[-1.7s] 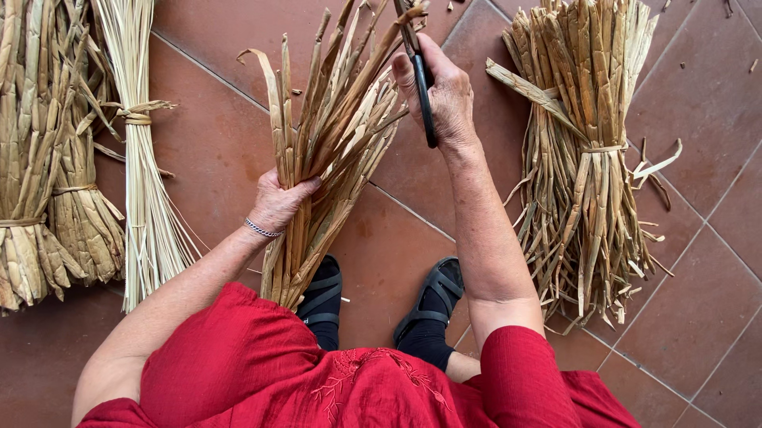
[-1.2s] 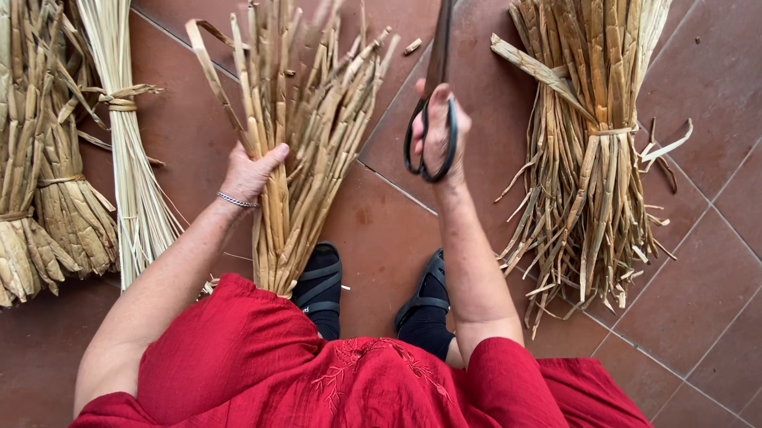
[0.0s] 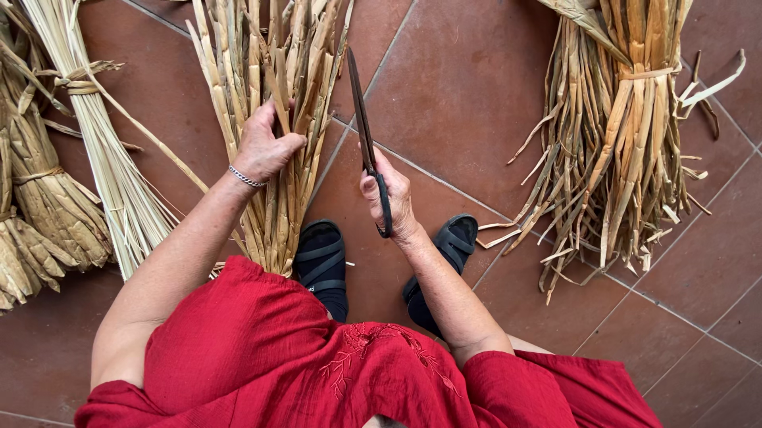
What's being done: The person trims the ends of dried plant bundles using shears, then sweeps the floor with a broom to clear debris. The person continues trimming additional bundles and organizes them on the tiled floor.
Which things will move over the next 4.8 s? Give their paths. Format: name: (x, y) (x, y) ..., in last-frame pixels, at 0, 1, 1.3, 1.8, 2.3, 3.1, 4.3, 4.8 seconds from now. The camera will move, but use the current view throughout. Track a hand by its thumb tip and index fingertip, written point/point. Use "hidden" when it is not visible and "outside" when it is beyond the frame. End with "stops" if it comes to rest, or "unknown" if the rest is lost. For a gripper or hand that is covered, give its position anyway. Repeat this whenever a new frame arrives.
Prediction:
black-handled metal shears: (368, 152) (401, 102) (360, 130) (362, 104) (354, 126) (330, 20) (312, 55) (368, 95)
tied bundle of pale tan dried stalks: (274, 125) (274, 122) (272, 120) (270, 117) (258, 120) (248, 114) (241, 116) (234, 125)
left hand: (297, 138)/(291, 105) (303, 139)/(299, 104) (308, 134)/(304, 102) (301, 129)/(301, 97) (250, 116)/(246, 86) (246, 114)/(244, 84) (244, 98)/(250, 95) (230, 105)/(179, 72)
right hand: (363, 178)/(368, 141) (395, 116)/(386, 109) (350, 153)/(367, 108) (347, 126)/(362, 98) (355, 139)/(353, 130) (311, 36)/(334, 46) (314, 65)/(313, 44) (370, 109)/(359, 98)

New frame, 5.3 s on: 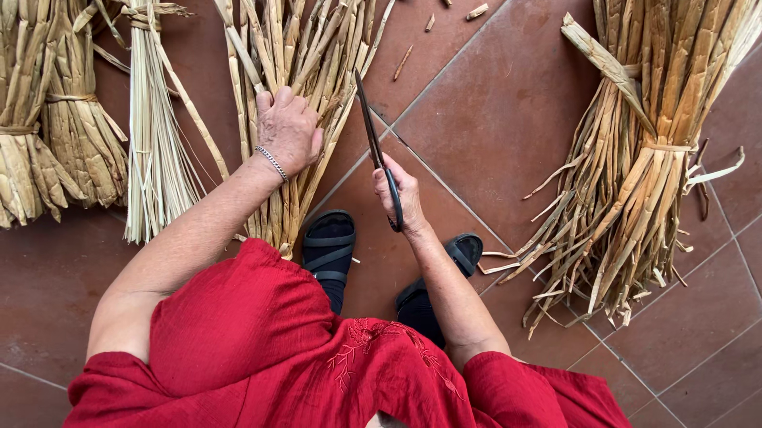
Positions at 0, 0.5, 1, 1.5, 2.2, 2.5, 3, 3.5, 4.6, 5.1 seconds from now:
black-handled metal shears: (376, 155) (352, 177) (354, 179) (345, 189) (383, 148) (388, 143) (354, 131) (341, 115) (338, 171) (347, 178)
tied bundle of pale tan dried stalks: (293, 107) (293, 107) (293, 107) (293, 107) (293, 107) (263, 108) (241, 112) (244, 113) (225, 111) (220, 112)
left hand: (319, 130)/(311, 125) (318, 130)/(313, 131) (304, 118)/(303, 120) (289, 104)/(288, 99) (330, 144)/(287, 76) (282, 119)/(261, 67) (260, 102)/(250, 83) (264, 105)/(255, 85) (222, 93)/(215, 69) (213, 92)/(206, 66)
right hand: (375, 172)/(375, 154) (346, 198)/(357, 169) (350, 198)/(360, 167) (343, 209)/(348, 183) (385, 164)/(377, 148) (388, 160)/(381, 141) (355, 156)/(357, 130) (340, 131)/(340, 127) (331, 188)/(337, 166) (343, 197)/(349, 170)

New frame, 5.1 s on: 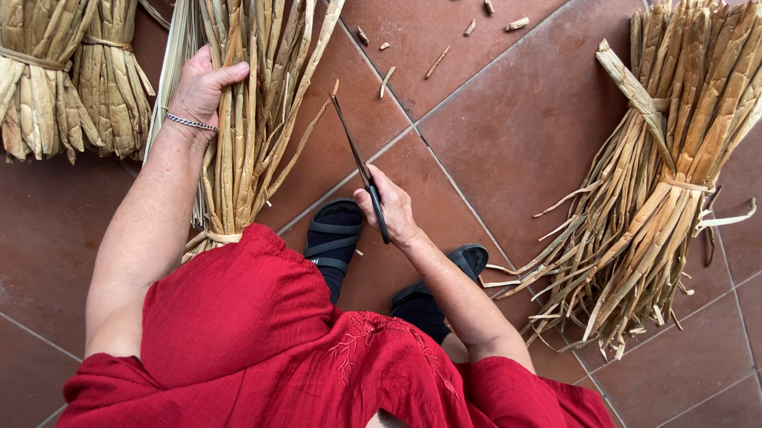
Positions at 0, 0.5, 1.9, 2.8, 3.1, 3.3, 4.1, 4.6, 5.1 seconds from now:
black-handled metal shears: (363, 172) (393, 149) (492, 79) (437, 98) (428, 105) (423, 104) (447, 101) (475, 42) (503, 57)
tied bundle of pale tan dried stalks: (252, 86) (239, 82) (315, 128) (294, 126) (286, 122) (287, 122) (283, 117) (286, 121) (274, 82)
left hand: (246, 66)/(243, 41) (234, 60)/(191, 18) (291, 161)/(289, 95) (262, 155)/(268, 99) (255, 151)/(265, 97) (256, 152)/(267, 98) (249, 143)/(262, 92) (248, 153)/(265, 98) (256, 93)/(239, 22)
right hand: (356, 191)/(366, 165) (390, 163)/(382, 160) (517, 105)/(476, 78) (446, 119)/(429, 97) (460, 126)/(408, 104) (446, 120)/(405, 108) (446, 119)/(426, 111) (477, 61)/(461, 57) (507, 74)/(485, 84)

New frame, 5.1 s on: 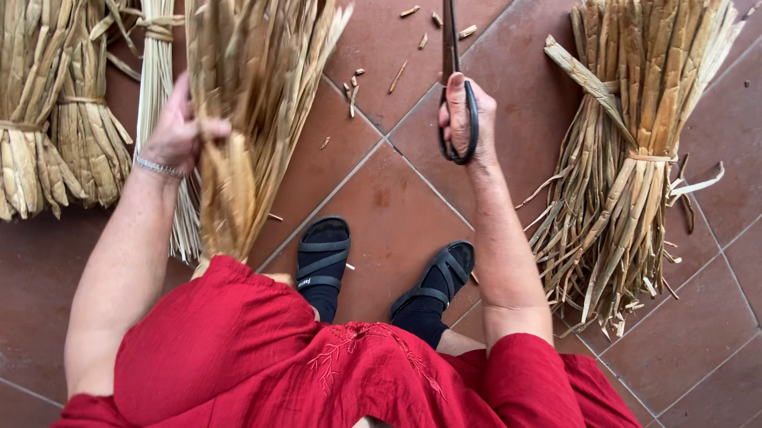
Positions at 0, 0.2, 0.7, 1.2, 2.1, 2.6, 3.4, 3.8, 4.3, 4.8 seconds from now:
black-handled metal shears: (451, 62) (469, 70) (478, 120) (477, 149) (451, 189) stops
tied bundle of pale tan dried stalks: (244, 113) (267, 118) (267, 115) (267, 65) (280, 45) (397, 109) stops
tied bundle of orange-brown dried stalks: (645, 171) (645, 171) (645, 171) (645, 171) (645, 171) (645, 171) (730, 183) (553, 197) (507, 163) (473, 187)
left hand: (227, 125)/(205, 63) (217, 95)/(155, 44) (271, 186)/(224, 126) (271, 95)/(230, 41) (288, 95)/(250, 35) (371, 188)/(379, 151) (570, 236)/(631, 196) (492, 217)/(537, 152) (444, 220)/(477, 164) (492, 184)/(470, 98)
right hand: (458, 76)/(441, 88) (465, 93)/(462, 96) (470, 154)/(493, 125) (475, 176)/(493, 151) (477, 169)/(479, 147) (642, 154)/(682, 142) (699, 160)/(711, 149) (552, 204)/(557, 190) (599, 173)/(552, 145) (527, 191)/(515, 172)

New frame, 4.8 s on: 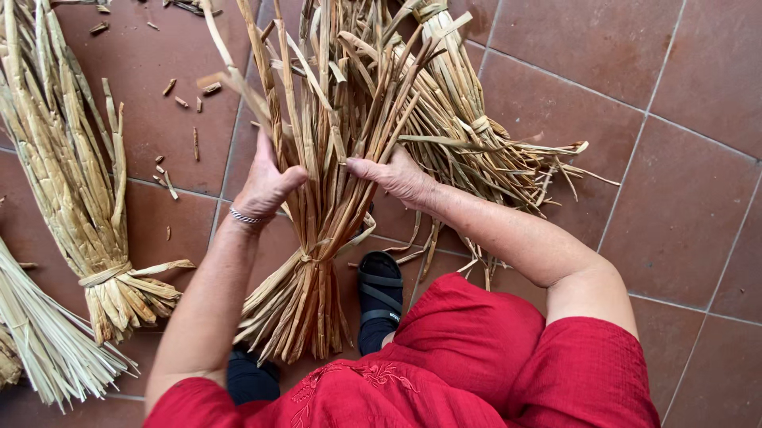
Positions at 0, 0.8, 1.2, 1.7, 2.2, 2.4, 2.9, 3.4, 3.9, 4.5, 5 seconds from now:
black-handled metal shears: (321, 194) (321, 194) (321, 194) (321, 194) (321, 194) (324, 186) (358, 183) (404, 149) (399, 108) (391, 81) (360, 40)
tied bundle of orange-brown dried stalks: (324, 184) (277, 167) (138, 200) (154, 200) (185, 205) (88, 273) (257, 178) (289, 172) (296, 172) stops
left hand: (308, 178)/(270, 112) (295, 171)/(268, 137) (128, 169)/(106, 141) (126, 186)/(122, 138) (161, 201)/(165, 176) (71, 248)/(88, 251) (262, 163)/(250, 145) (307, 163)/(284, 129) (312, 165)/(289, 130) (316, 171)/(296, 135) (316, 173)/(297, 135)
right hand: (355, 164)/(350, 151) (295, 140)/(295, 132) (344, 214)/(347, 205) (291, 203)/(264, 161) (266, 136)/(262, 118) (344, 206)/(345, 188) (370, 202)/(362, 172) (399, 164)/(393, 139) (390, 130)/(401, 96) (380, 108)/(391, 76) (356, 81)/(373, 40)

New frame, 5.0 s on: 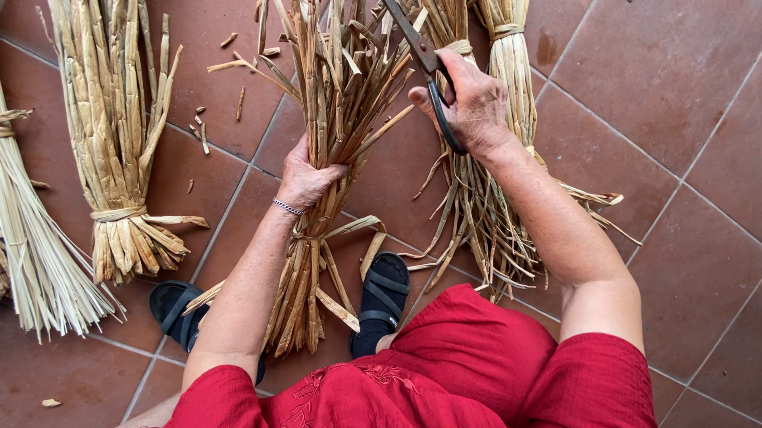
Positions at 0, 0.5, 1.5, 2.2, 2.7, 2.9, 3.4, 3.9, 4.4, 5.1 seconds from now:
black-handled metal shears: (425, 53) (429, 44) (409, 90) (402, 99) (401, 104) (407, 99) (405, 105) (404, 127) (417, 109) (436, 86)
tied bundle of orange-brown dried stalks: (324, 164) (327, 167) (332, 163) (340, 158) (349, 155) (352, 157) (351, 158) (352, 156) (355, 153) (362, 159)
left hand: (344, 168)/(335, 127) (349, 170)/(340, 129) (351, 164)/(331, 122) (356, 159)/(329, 113) (356, 171)/(333, 116) (357, 172)/(337, 117) (357, 172)/(337, 116) (355, 170)/(338, 115) (356, 170)/(341, 116) (358, 176)/(353, 124)
right hand: (411, 92)/(436, 56) (412, 82)/(444, 42) (414, 112)/(415, 89) (430, 117)/(397, 116) (447, 98)/(384, 128) (447, 97)/(387, 120) (422, 119)/(392, 134) (399, 178)/(421, 106) (404, 144)/(429, 108) (425, 132)/(463, 92)

